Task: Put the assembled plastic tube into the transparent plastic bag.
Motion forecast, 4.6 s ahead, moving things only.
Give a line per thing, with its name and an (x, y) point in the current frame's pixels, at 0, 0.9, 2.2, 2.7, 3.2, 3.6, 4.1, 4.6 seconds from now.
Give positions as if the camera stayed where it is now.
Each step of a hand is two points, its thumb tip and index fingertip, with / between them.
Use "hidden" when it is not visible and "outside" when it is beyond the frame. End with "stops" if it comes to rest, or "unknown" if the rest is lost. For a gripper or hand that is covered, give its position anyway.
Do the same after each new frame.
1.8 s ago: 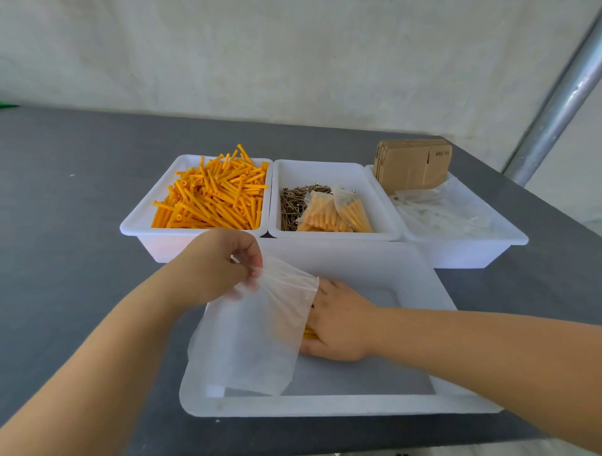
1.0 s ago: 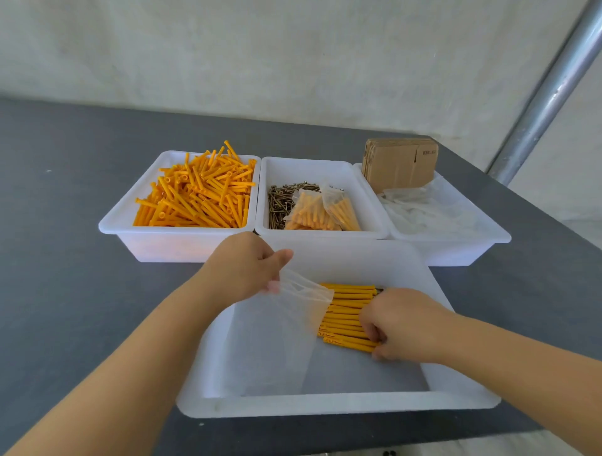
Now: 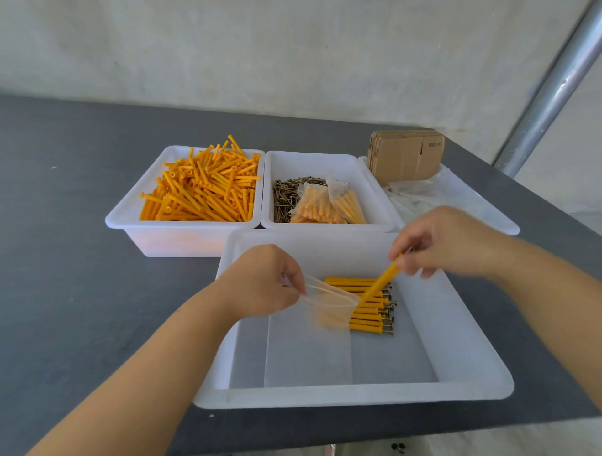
transparent zip plastic bag: (309, 337) (290, 333) (289, 334) (289, 335) (289, 330) (291, 323) stops
pair of yellow tubes with screws: (380, 283) (315, 343) (312, 350) (313, 351) (309, 343) hidden hidden hidden
pair of yellow tubes with screws: (359, 326) (359, 326) (361, 335) (367, 253) (348, 260) hidden hidden hidden
pair of yellow tubes with screws: hidden hidden hidden hidden hidden (359, 317) (354, 327) (360, 333)
left hand: (290, 290)/(307, 294) (296, 282)/(306, 282) (296, 283)/(307, 283) (311, 279)/(313, 282) (313, 271)/(318, 275) (311, 267)/(314, 268) stops
right hand: (399, 264)/(391, 260) (334, 251)/(329, 257) (384, 328)/(386, 329) (385, 243)/(373, 236) (359, 254)/(345, 250) (332, 251)/(310, 253) (371, 328)/(370, 319) (380, 328)/(383, 323)

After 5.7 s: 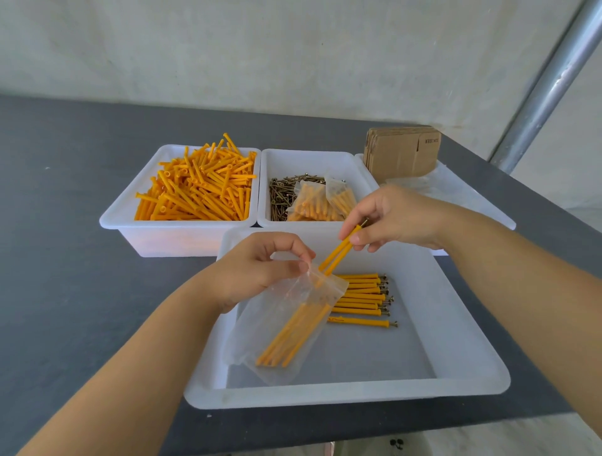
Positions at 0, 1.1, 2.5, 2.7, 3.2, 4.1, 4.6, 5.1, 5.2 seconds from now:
pair of yellow tubes with screws: hidden (355, 314) (334, 258) (293, 291) hidden hidden hidden hidden hidden
pair of yellow tubes with screws: hidden hidden hidden hidden (354, 301) (359, 299) (360, 291) (332, 251) (312, 269)
right hand: (350, 242)/(340, 238) (373, 326)/(366, 308) (352, 247)/(338, 244) (314, 272)/(302, 271) (376, 304)/(368, 295) (376, 310)/(383, 298) (366, 274)/(354, 274) (344, 240)/(332, 235) (323, 264)/(308, 259)

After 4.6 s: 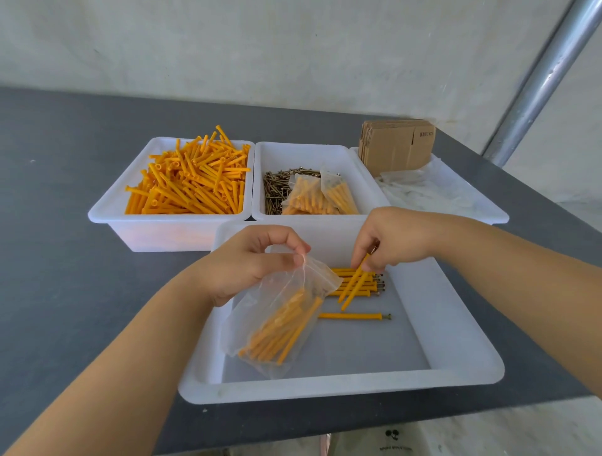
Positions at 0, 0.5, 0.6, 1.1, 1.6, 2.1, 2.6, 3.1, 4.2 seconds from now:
pair of yellow tubes with screws: (356, 284) (327, 244) (307, 263) hidden hidden hidden hidden hidden hidden
pair of yellow tubes with screws: hidden hidden hidden hidden (347, 309) (357, 307) (360, 229) (285, 284) hidden
right hand: (361, 267)/(349, 267) (339, 233)/(327, 228) (318, 257)/(303, 252) (370, 325)/(361, 297) (366, 314)/(364, 302) (385, 311)/(380, 308) (383, 222)/(373, 215) (310, 250)/(294, 242) (367, 306)/(367, 288)

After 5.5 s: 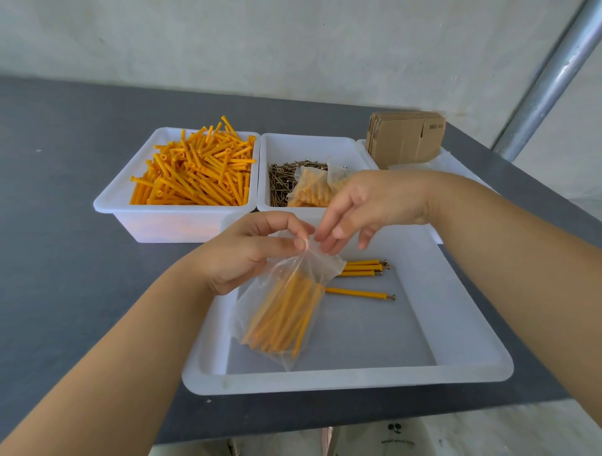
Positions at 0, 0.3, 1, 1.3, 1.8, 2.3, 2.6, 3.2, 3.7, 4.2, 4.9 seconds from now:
pair of yellow tubes with screws: hidden hidden (355, 289) (358, 290) (362, 254) (337, 242) (335, 227) hidden hidden hidden hidden
pair of yellow tubes with screws: hidden hidden hidden hidden hidden hidden hidden (361, 272) (355, 279) (356, 284) (359, 256)
right hand: (335, 234)/(319, 238) (372, 291)/(366, 272) (375, 299)/(368, 283) (386, 300)/(386, 293) (376, 253)/(368, 248) (351, 239)/(341, 235) (354, 217)/(342, 215) (327, 232)/(316, 238) (373, 283)/(364, 272) (382, 288)/(374, 282) (381, 260)/(376, 261)

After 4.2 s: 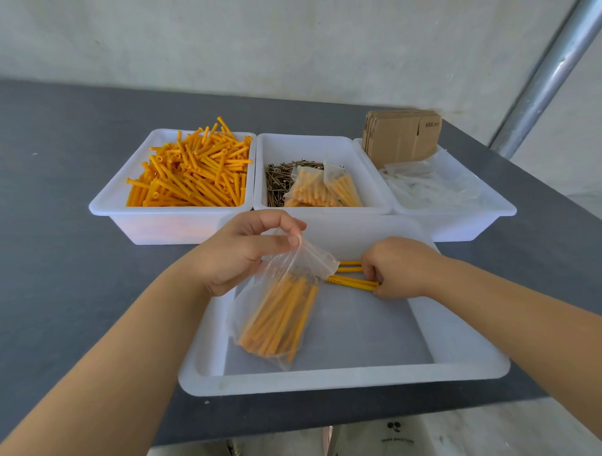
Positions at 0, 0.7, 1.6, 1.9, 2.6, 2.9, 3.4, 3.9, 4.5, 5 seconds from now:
transparent zip plastic bag: (282, 301) (281, 302) (279, 302) (278, 301) (280, 298) (280, 299) (280, 299) (282, 300) (282, 297) (295, 258)
pair of yellow tubes with screws: (353, 283) (355, 255) (326, 252) (278, 272) hidden hidden hidden hidden hidden hidden
pair of yellow tubes with screws: (351, 267) (351, 267) (351, 267) (351, 267) (346, 270) (362, 282) (357, 261) (335, 226) hidden hidden
left hand: (297, 245)/(296, 244) (296, 245)/(298, 244) (295, 246)/(296, 244) (294, 242)/(294, 243) (295, 242)/(294, 241) (295, 242)/(294, 241) (296, 243)/(296, 242) (296, 242)/(296, 242) (295, 240)/(294, 238) (293, 205)/(292, 205)
right hand: (379, 287)/(371, 281) (378, 259)/(372, 260) (356, 244)/(344, 246) (304, 243)/(289, 242) (367, 269)/(362, 264) (380, 286)/(382, 282) (373, 263)/(370, 269) (346, 222)/(339, 222) (308, 224)/(289, 238) (347, 229)/(339, 228)

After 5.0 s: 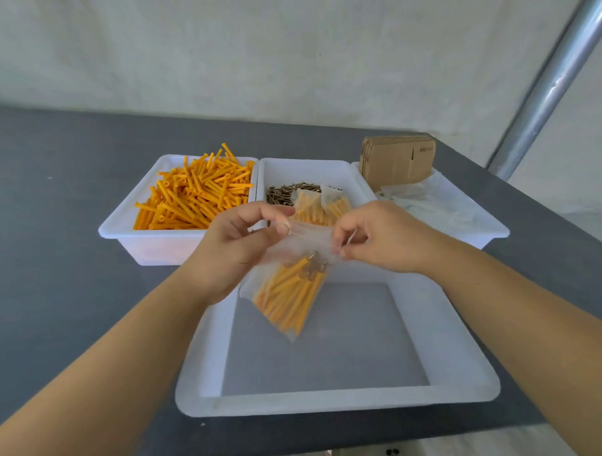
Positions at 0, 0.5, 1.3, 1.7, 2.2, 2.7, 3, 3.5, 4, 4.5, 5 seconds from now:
transparent zip plastic bag: (292, 280) (327, 269) (323, 269) (324, 270) (324, 272) (327, 272) (327, 271) (327, 271) (326, 271) (327, 268) (329, 267)
left hand: (290, 230)/(289, 230) (302, 273)/(297, 258) (323, 239)/(320, 241) (327, 238)/(327, 240) (333, 236)/(333, 241) (335, 238)/(334, 239) (334, 235)/(331, 236) (335, 238)/(333, 239) (332, 236)/(329, 237) (319, 237)/(320, 233) (314, 237)/(313, 237)
right hand: (342, 252)/(334, 251) (357, 239)/(354, 242) (346, 244)/(346, 234) (348, 240)/(348, 238) (347, 241)/(346, 239) (345, 242)/(346, 242) (347, 240)/(349, 241) (340, 243)/(340, 240) (341, 241)/(342, 240) (347, 238)/(348, 241) (343, 242)/(344, 243)

